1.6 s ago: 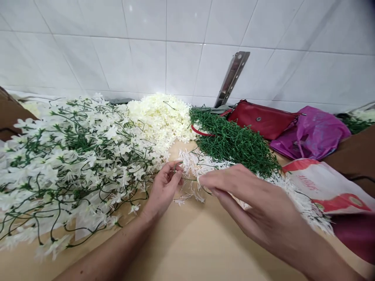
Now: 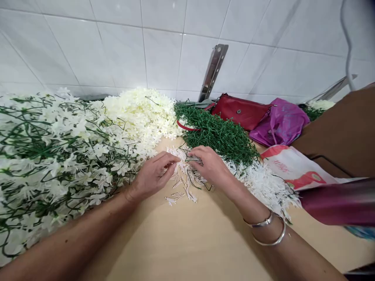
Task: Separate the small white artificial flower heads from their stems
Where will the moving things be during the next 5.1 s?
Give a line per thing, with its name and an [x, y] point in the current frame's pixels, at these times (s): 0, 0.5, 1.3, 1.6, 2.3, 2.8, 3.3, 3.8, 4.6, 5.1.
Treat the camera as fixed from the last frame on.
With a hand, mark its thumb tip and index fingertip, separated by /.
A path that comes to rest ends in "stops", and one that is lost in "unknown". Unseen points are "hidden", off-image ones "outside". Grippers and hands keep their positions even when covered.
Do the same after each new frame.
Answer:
thin green branched stem: [192, 159] [188, 156] [174, 159] [159, 162] [174, 172] [159, 177] [157, 180] [160, 181] [163, 182] [161, 184]
small white flower head: hidden hidden hidden hidden hidden hidden [180, 164] [176, 173] [178, 169] [187, 160]
left hand: [174, 163]/[181, 162] [183, 168]/[185, 158] [174, 155]/[175, 149] [162, 158]/[168, 154] [180, 162]/[180, 170] [160, 179]/[166, 173] [170, 166]/[165, 169] [178, 170]/[172, 175] [179, 168]/[173, 171] [180, 169]/[174, 172]
right hand: [192, 160]/[187, 157] [190, 158]/[188, 160] [178, 170]/[171, 172] [187, 163]/[185, 167] [190, 159]/[191, 157] [184, 164]/[184, 161] [185, 164]/[180, 165] [178, 171]/[182, 168] [179, 170]/[184, 159] [184, 161]/[187, 161]

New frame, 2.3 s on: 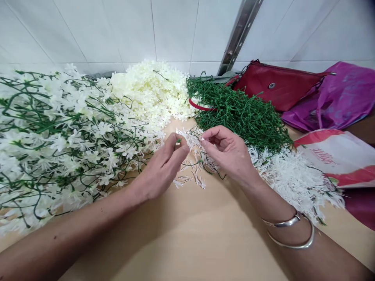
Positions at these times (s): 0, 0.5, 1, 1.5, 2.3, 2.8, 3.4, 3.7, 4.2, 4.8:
thin green branched stem: [180, 155] [166, 160] [163, 163] [166, 163] [169, 165] [166, 166] [172, 167] [173, 167] [172, 160] [176, 166]
small white flower head: hidden hidden [188, 147] [183, 156] [186, 152] [197, 143] [182, 159] [189, 151] [196, 151] [189, 158]
left hand: [188, 144]/[188, 153] [167, 162]/[174, 156] [177, 148]/[172, 152] [185, 153]/[179, 158] [187, 151]/[181, 154] [188, 152]/[182, 156] [183, 159]/[185, 164] [188, 161]/[180, 169] [185, 151]/[186, 159] [185, 158]/[186, 166]
right hand: [201, 142]/[202, 140] [194, 147]/[194, 144] [194, 146]/[188, 147] [186, 154]/[190, 151] [187, 153]/[193, 142] [193, 143]/[197, 143] [180, 157]/[186, 162] [183, 150]/[191, 151] [193, 149]/[197, 152] [184, 157]/[191, 162]

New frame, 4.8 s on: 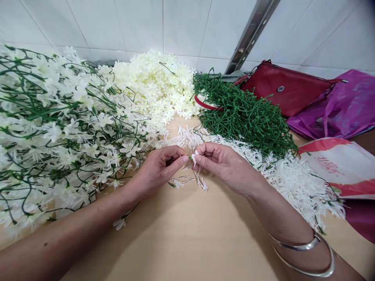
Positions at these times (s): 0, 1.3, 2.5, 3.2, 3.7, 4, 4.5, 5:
thin green branched stem: [179, 165] [178, 166] [178, 166] [173, 144] [168, 144] [169, 140] [180, 148] [165, 147]
left hand: [189, 158]/[188, 166] [188, 157]/[189, 166] [188, 158]/[184, 169] [180, 142]/[176, 147] [177, 148]/[171, 144] [181, 149]/[173, 149] [186, 152]/[183, 154] [167, 135]/[168, 159]
right hand: [189, 157]/[195, 162] [189, 155]/[195, 159] [188, 157]/[197, 159] [199, 145]/[199, 143] [197, 157]/[196, 162] [204, 148]/[204, 151] [188, 154]/[186, 157] [207, 132]/[201, 130]

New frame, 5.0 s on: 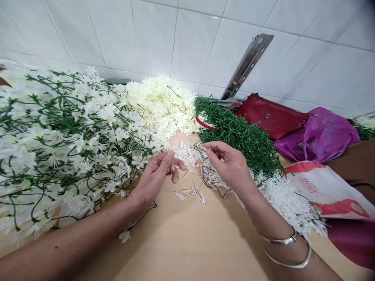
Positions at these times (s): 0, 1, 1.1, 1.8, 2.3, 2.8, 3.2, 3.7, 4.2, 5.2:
thin green branched stem: [172, 161] [193, 164] [196, 164] [185, 147] [159, 154] [163, 150] [152, 159] [169, 172] [180, 167] [176, 160]
small white flower head: hidden [172, 158] [174, 158] [164, 147] [147, 141] [156, 183] [152, 178] hidden hidden hidden
small white flower head: hidden hidden hidden hidden hidden hidden hidden [182, 146] [195, 159] [190, 161]
left hand: [175, 150]/[174, 172] [189, 162]/[188, 167] [190, 166]/[188, 169] [181, 157]/[176, 157] [160, 137]/[173, 141] [174, 143]/[178, 139] [166, 144]/[168, 147] [197, 152]/[185, 154] [195, 158]/[188, 157] [193, 158]/[177, 173]
right hand: [207, 150]/[202, 147] [185, 165]/[189, 163] [188, 164]/[191, 161] [193, 166]/[198, 159] [203, 153]/[207, 151] [200, 157]/[198, 154] [200, 160]/[195, 157] [200, 158]/[202, 155] [198, 158]/[202, 158] [192, 164]/[194, 160]

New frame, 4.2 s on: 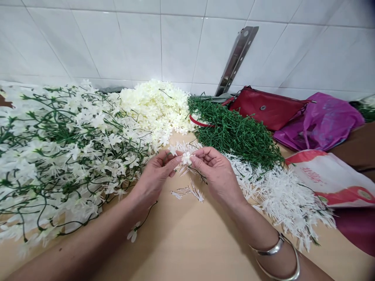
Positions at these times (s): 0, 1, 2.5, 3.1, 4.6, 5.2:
thin green branched stem: [173, 167] [168, 161] [184, 156] [182, 168] [178, 176] [177, 177]
small white flower head: hidden hidden [185, 166] [180, 204] [165, 204] [165, 206]
small white flower head: [186, 158] [182, 161] [193, 156] [195, 154] [189, 169] [188, 169]
left hand: [186, 157]/[181, 157] [184, 157]/[170, 174] [163, 144]/[183, 163] [189, 166]/[189, 171] [186, 170]/[187, 178] [188, 171]/[189, 179]
right hand: [189, 157]/[194, 157] [184, 164]/[187, 159] [192, 155]/[193, 160] [197, 154]/[196, 155] [185, 172]/[191, 173] [184, 171]/[191, 171]

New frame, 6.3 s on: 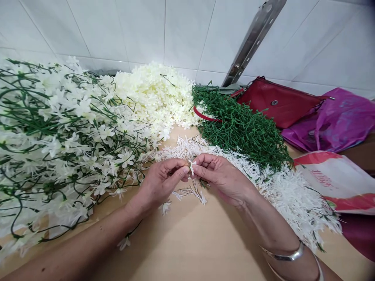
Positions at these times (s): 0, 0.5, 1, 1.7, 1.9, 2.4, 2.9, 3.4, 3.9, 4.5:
small white flower head: [192, 167] [197, 161] hidden hidden hidden hidden hidden hidden hidden hidden
thin green branched stem: hidden hidden hidden [207, 153] [182, 164] [181, 186] [177, 189] [176, 187] [177, 190] [174, 186]
small white flower head: hidden hidden hidden hidden hidden hidden [188, 138] [188, 157] [190, 164] [181, 155]
left hand: [190, 169]/[191, 177] [195, 164]/[193, 175] [115, 121]/[68, 48] [182, 163]/[186, 151] [190, 167]/[190, 154] [187, 175]/[194, 174] [187, 171]/[190, 174] [184, 163]/[185, 158] [188, 167]/[189, 162] [180, 156]/[180, 161]
right hand: [187, 170]/[194, 170] [199, 162]/[198, 159] [208, 152]/[206, 154] [216, 145]/[211, 146] [192, 162]/[186, 163] [195, 135]/[189, 135] [188, 138]/[182, 138] [190, 158]/[194, 158] [189, 164]/[189, 161] [200, 157]/[197, 161]

